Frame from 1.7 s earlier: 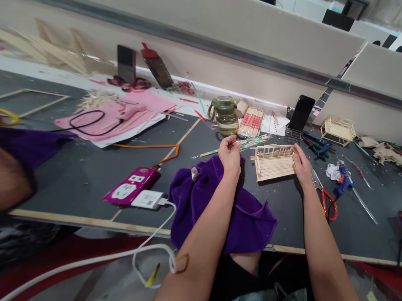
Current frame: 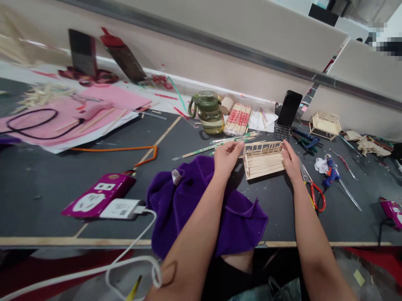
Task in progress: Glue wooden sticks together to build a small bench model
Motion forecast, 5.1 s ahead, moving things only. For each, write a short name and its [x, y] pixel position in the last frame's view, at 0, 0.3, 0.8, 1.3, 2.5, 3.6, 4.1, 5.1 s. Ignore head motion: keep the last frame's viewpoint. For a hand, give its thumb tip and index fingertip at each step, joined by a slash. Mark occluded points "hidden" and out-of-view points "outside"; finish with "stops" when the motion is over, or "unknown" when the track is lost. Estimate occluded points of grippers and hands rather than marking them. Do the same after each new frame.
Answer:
right hand: [283, 150]/[283, 140] [283, 150]/[283, 140] [283, 150]/[283, 140] [286, 149]/[288, 143] [285, 151]/[288, 147] [285, 150]/[287, 146] [288, 157]/[288, 153] [286, 160]/[287, 156]

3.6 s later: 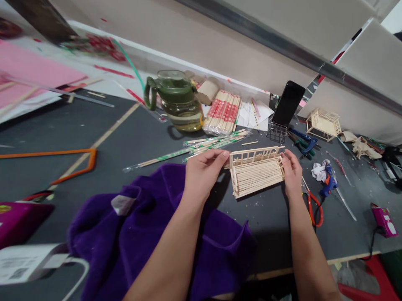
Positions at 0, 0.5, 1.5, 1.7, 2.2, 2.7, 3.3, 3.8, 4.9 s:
left hand: [231, 154]/[231, 156] [236, 156]/[235, 155] [236, 153]/[233, 163] [236, 154]/[233, 164] [236, 153]/[234, 166] stops
right hand: [283, 158]/[284, 151] [286, 167]/[286, 160] stops

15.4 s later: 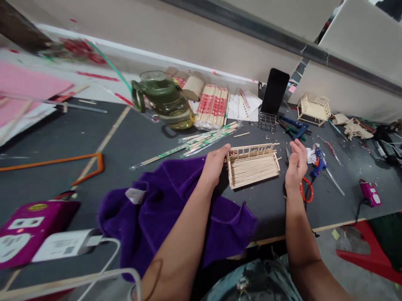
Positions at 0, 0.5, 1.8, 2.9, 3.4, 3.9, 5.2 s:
right hand: [294, 154]/[289, 143] [288, 151]/[286, 149] [301, 150]/[295, 161] [294, 162]/[287, 157] [287, 151]/[283, 148] [269, 142]/[267, 139] [281, 103]/[277, 97]

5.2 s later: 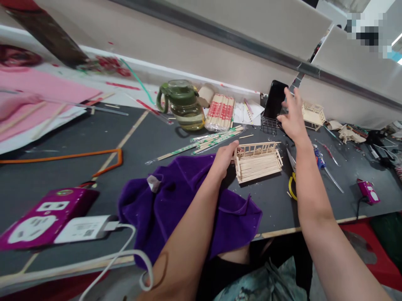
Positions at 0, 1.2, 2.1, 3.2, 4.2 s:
right hand: [281, 105]/[278, 101] [278, 146]/[275, 149] [274, 149]/[273, 150] [276, 148]/[274, 149] [277, 146]/[275, 148]

